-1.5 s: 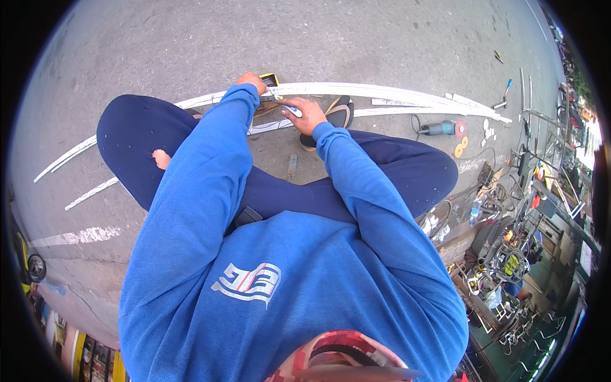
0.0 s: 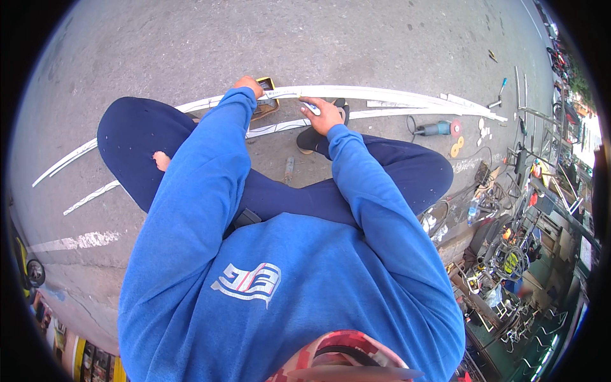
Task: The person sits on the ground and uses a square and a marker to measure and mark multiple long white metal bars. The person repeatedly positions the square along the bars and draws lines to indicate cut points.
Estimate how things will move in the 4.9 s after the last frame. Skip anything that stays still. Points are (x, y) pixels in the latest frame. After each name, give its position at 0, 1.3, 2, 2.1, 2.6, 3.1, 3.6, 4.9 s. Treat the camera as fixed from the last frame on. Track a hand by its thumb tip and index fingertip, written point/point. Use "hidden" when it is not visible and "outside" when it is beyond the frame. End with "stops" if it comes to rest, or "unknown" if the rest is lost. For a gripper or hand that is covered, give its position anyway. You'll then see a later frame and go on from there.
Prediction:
white marker pen: (311, 108) (271, 111) (264, 118) (265, 118) (309, 88) (306, 87) (314, 85) (266, 113)
right hand: (302, 109)/(303, 100) (274, 123)/(265, 112) (269, 129)/(266, 116) (268, 131)/(265, 117) (306, 100)/(304, 86) (304, 95)/(301, 83) (306, 91)/(308, 80) (263, 125)/(261, 116)

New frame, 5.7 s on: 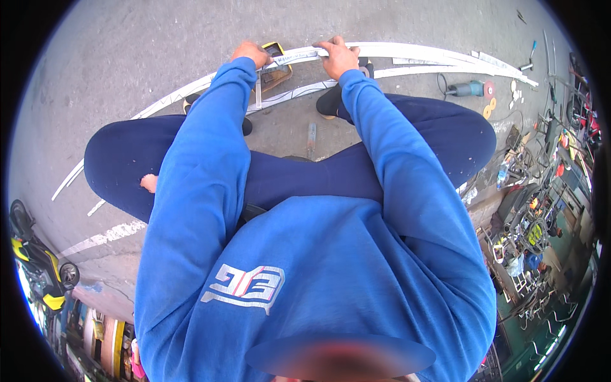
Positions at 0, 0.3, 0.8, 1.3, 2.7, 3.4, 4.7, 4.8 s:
white marker pen: (322, 52) (320, 54) (318, 53) (319, 53) (320, 61) (279, 79) (370, 56) (390, 48)
metal try square: (274, 59) (275, 60) (274, 59) (274, 59) (274, 58) (271, 61) (272, 44) (271, 37)
left hand: (269, 62)/(264, 56) (270, 61)/(267, 57) (269, 59)/(264, 56) (270, 61)/(267, 57) (270, 59)/(260, 53) (268, 60)/(259, 56) (261, 44)/(257, 43) (260, 37)/(255, 37)
right hand: (325, 58)/(316, 46) (319, 58)/(313, 51) (321, 59)/(312, 50) (322, 60)/(312, 50) (309, 55)/(312, 56) (275, 89)/(273, 80) (353, 57)/(352, 50) (367, 46)/(369, 42)

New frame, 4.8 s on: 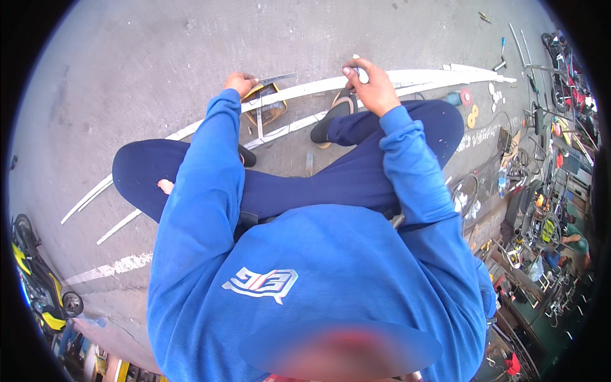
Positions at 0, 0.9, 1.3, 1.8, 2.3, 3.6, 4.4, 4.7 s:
white marker pen: (361, 73) (335, 63) (330, 65) (314, 60) (315, 63) (311, 94) (289, 82) (291, 84)
metal try square: (268, 80) (267, 98) (267, 98) (247, 103) (258, 98) hidden (274, 108) (276, 108)
short flat metal strip: hidden (322, 52) (317, 55) (296, 60) (299, 64) (313, 76) (283, 98) (284, 98)
left hand: (259, 80)/(255, 80) (263, 86)/(263, 92) (262, 85)/(263, 91) (236, 91)/(239, 99) (248, 83)/(250, 91) (297, 116)/(297, 110) (276, 103)/(278, 104) (275, 104)/(279, 105)
right hand: (342, 74)/(344, 71) (321, 65)/(333, 58) (317, 71)/(327, 61) (303, 73)/(307, 61) (309, 79)/(309, 65) (318, 101)/(311, 91) (298, 97)/(287, 94) (301, 100)/(287, 94)

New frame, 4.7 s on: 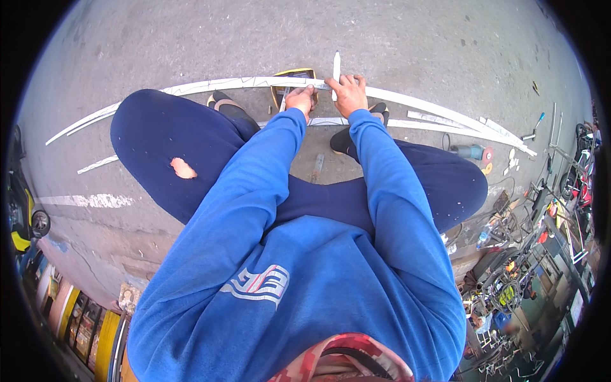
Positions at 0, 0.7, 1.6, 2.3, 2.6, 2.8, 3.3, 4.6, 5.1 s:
white marker pen: (336, 74) (335, 75) (334, 75) (356, 76) stops
short flat metal strip: (323, 85) (322, 84) (320, 84) (342, 86) (340, 85) stops
left hand: (312, 87)/(314, 88) (311, 88)/(314, 90) (315, 87)/(316, 90) (313, 85)/(314, 91) (310, 85)/(312, 91) (309, 85)/(310, 91) (310, 85)/(308, 90) (323, 87)/(328, 90) (323, 87)/(329, 91)
right hand: (339, 94)/(328, 82) (337, 92)/(327, 83) (339, 93)/(327, 85) (350, 95)/(345, 82) stops

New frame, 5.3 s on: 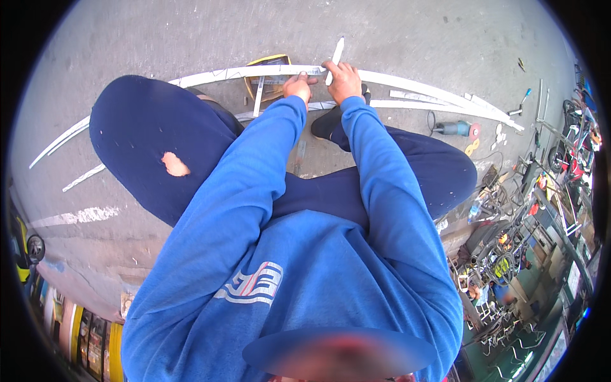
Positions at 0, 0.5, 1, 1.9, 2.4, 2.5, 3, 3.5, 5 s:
white marker pen: (335, 60) (372, 71) (368, 78) (363, 83) (364, 82) (363, 83) (362, 84) (360, 81) (362, 87)
metal try square: (282, 80) hidden hidden hidden hidden hidden hidden hidden (295, 79)
right hand: (334, 78)/(325, 67) (374, 64)/(372, 61) (364, 68)/(362, 64) (359, 80)/(363, 76) (363, 77)/(362, 76) (364, 77)/(361, 77) (366, 78)/(360, 80) (363, 77)/(360, 77) (367, 84)/(364, 83)

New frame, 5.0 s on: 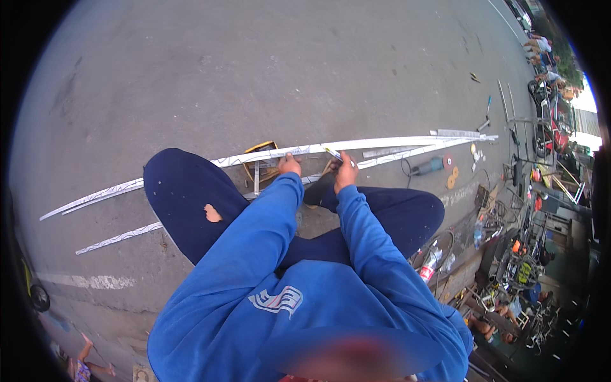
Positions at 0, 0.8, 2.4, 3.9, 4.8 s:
white marker pen: (339, 157) (332, 158) (330, 162) (317, 129) (412, 136)
left hand: (287, 152)/(293, 156) (288, 153)/(293, 154) (290, 154)/(292, 153) (272, 149)/(282, 153) (270, 143)/(280, 148)
right hand: (342, 153)/(340, 153) (329, 158)/(330, 153) (323, 159)/(325, 157) (315, 138)/(315, 128) (404, 141)/(407, 136)

